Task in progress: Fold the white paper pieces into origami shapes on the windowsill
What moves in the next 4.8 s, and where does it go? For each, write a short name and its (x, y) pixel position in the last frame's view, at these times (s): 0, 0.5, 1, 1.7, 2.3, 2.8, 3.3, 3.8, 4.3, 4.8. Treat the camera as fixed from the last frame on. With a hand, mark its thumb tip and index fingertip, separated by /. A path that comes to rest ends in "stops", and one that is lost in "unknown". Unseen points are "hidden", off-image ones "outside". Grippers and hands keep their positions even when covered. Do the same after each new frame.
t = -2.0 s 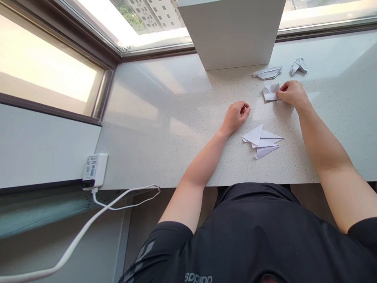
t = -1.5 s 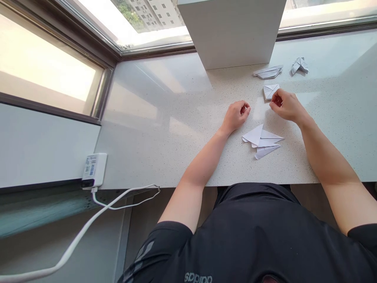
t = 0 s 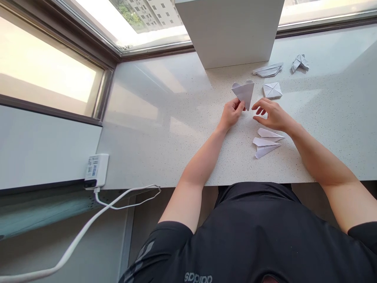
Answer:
white paper airplane: (269, 134) (265, 133) (260, 130) (258, 106) (247, 105) (251, 97) (249, 98) (243, 94) stops
white paper airplane: (265, 146) (265, 146) (265, 146) (265, 146) (265, 146) (265, 146) (265, 146) (257, 144) (253, 126) (255, 103)
left hand: (247, 98)/(244, 108) (245, 98)/(243, 109) (245, 97)/(243, 108) (248, 99)/(244, 108) (246, 99)/(243, 106) (252, 106)/(248, 109) (251, 105)/(248, 109) (246, 99)/(244, 104) stops
right hand: (252, 119)/(251, 115) (269, 140)/(267, 131) (258, 140)/(270, 133) (253, 117)/(264, 114) (250, 115)/(252, 112) (250, 105)/(260, 106) (252, 110)/(255, 109) (264, 149)/(259, 140) (253, 133)/(258, 131) (247, 109)/(255, 107)

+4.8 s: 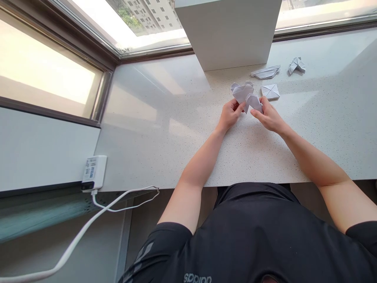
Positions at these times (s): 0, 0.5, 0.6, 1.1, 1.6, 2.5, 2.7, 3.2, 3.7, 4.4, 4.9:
white paper airplane: (243, 88) (243, 89) (243, 89) (245, 89) (247, 90) (251, 95) (252, 97) (250, 102) (264, 90) (297, 83) (298, 82)
white paper airplane: (243, 93) (243, 93) (243, 93) (245, 94) (247, 95) (251, 97) (252, 99) (251, 103) (265, 91) (298, 83) (299, 82)
white paper airplane: (254, 104) (252, 102) (254, 100) (252, 97) (252, 98) (252, 99) (253, 100) (251, 104) (267, 92) (299, 84) (300, 83)
left hand: (247, 100)/(244, 106) (246, 101)/(244, 107) (247, 101)/(244, 108) (249, 105)/(245, 110) (251, 106)/(246, 111) (251, 106)/(246, 111) (251, 107)/(248, 109) (250, 110)/(246, 115) (253, 113)/(248, 113) stops
right hand: (246, 110)/(254, 108) (250, 98)/(254, 109) (250, 99)/(256, 108) (248, 102)/(255, 103) (249, 102)/(254, 102) (248, 106)/(254, 109) (249, 105)/(255, 108) (248, 108)/(254, 111) (260, 97)/(263, 101) (302, 94)/(301, 86) (302, 95)/(304, 84)

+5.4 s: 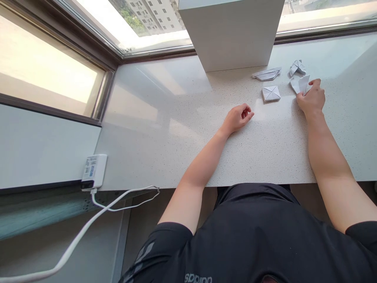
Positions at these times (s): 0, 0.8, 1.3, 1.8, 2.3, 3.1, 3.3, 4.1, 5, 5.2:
white paper airplane: (300, 86) (300, 86) (301, 88) (301, 88) (301, 88) (301, 88) (301, 88) (287, 92) (268, 124) (265, 122)
square folded paper tiles: (271, 94) (271, 94) (271, 94) (271, 94) (271, 94) (271, 94) (271, 94) (271, 94) (254, 128) (253, 130)
long folded paper boats: (267, 75) (267, 75) (267, 75) (267, 75) (267, 75) (267, 75) (267, 75) (262, 77) (241, 82) (241, 82)
small folded paper frogs: (297, 68) (297, 68) (297, 68) (297, 68) (297, 68) (297, 68) (297, 68) (282, 71) (251, 111) (251, 109)
left hand: (253, 114)/(249, 115) (252, 114)/(249, 115) (251, 113)/(249, 116) (252, 115)/(249, 118) (252, 114)/(249, 118) (247, 101)/(244, 110) (245, 99)/(244, 105) (245, 103)/(245, 98) (249, 103)/(247, 97) (255, 110)/(252, 103)
right hand: (300, 96)/(307, 85) (307, 92)/(309, 87) (252, 128)/(251, 128) (252, 126)/(254, 125) (270, 105)/(272, 106) (313, 59)/(309, 64) (303, 60)/(301, 69) (279, 73)/(277, 64) (247, 111)/(239, 108) (253, 105)/(246, 97)

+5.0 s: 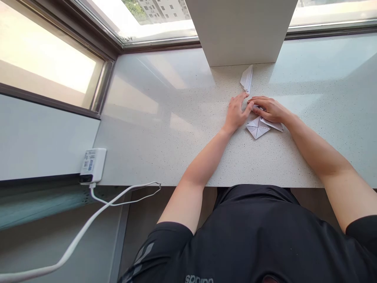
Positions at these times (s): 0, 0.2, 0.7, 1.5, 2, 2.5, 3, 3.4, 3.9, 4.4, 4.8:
white paper airplane: (273, 124) (270, 122) (267, 125) (270, 126) (270, 126) (274, 128) (274, 125) (273, 123) (276, 116) hidden hidden
square folded paper tiles: (257, 128) (257, 130) (256, 135) (257, 135) (257, 135) (257, 135) (253, 130) (253, 132) (248, 136) (247, 132) (246, 132)
long folded paper boats: (247, 79) (247, 79) (247, 79) (244, 76) (251, 79) (260, 113) (254, 115) (261, 112) (259, 105) (254, 104) (256, 104)
small folded paper frogs: (255, 110) (256, 108) (255, 115) (257, 116) (257, 116) (257, 122) (257, 122) (257, 120) (252, 118) (249, 117) (247, 116)
left hand: (253, 102)/(251, 95) (259, 109)/(256, 102) (262, 116)/(260, 107) (241, 96)/(242, 96) (239, 92)/(241, 91) (256, 111)/(254, 98) (255, 119)/(258, 105) (252, 126)/(258, 102) (243, 102)/(246, 90) stops
right hand: (251, 109)/(243, 106) (258, 104)/(251, 95) (258, 119)/(252, 104) (228, 78)/(242, 71) (248, 93)/(251, 84) (262, 122)/(261, 102) (256, 131)/(253, 115) (267, 114)/(263, 112) (262, 120)/(271, 92) (254, 129)/(255, 108) (244, 142)/(249, 112)

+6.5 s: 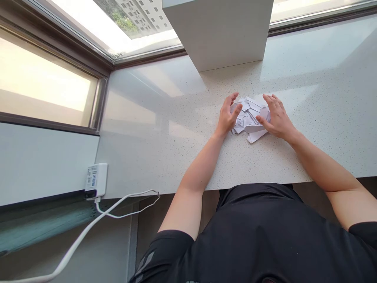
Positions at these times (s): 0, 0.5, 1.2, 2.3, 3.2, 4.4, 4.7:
left hand: (240, 105)/(239, 94) (246, 112)/(246, 98) (268, 145)/(272, 118) (253, 116)/(246, 101) (200, 102)/(187, 96) (188, 101)/(174, 99) (194, 94)/(183, 93)
right hand: (254, 118)/(258, 95) (252, 125)/(249, 106) (270, 101)/(268, 94) (267, 105)/(265, 97) stops

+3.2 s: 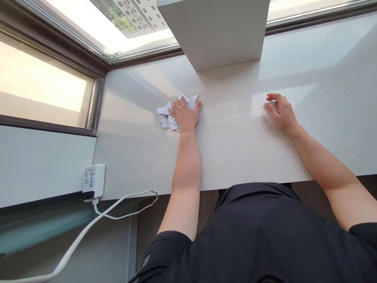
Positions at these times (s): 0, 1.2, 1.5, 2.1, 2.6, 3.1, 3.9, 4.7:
left hand: (198, 102)/(184, 96) (186, 101)/(172, 99) (192, 94)/(181, 93) (247, 123)/(243, 105) (247, 124)/(244, 107) (248, 124)/(244, 107) (248, 124)/(244, 107) (167, 96)/(152, 97)
right hand: (265, 105)/(263, 97) (266, 104)/(264, 96) (266, 104)/(263, 96) (254, 119)/(251, 103) (252, 122)/(251, 104) stops

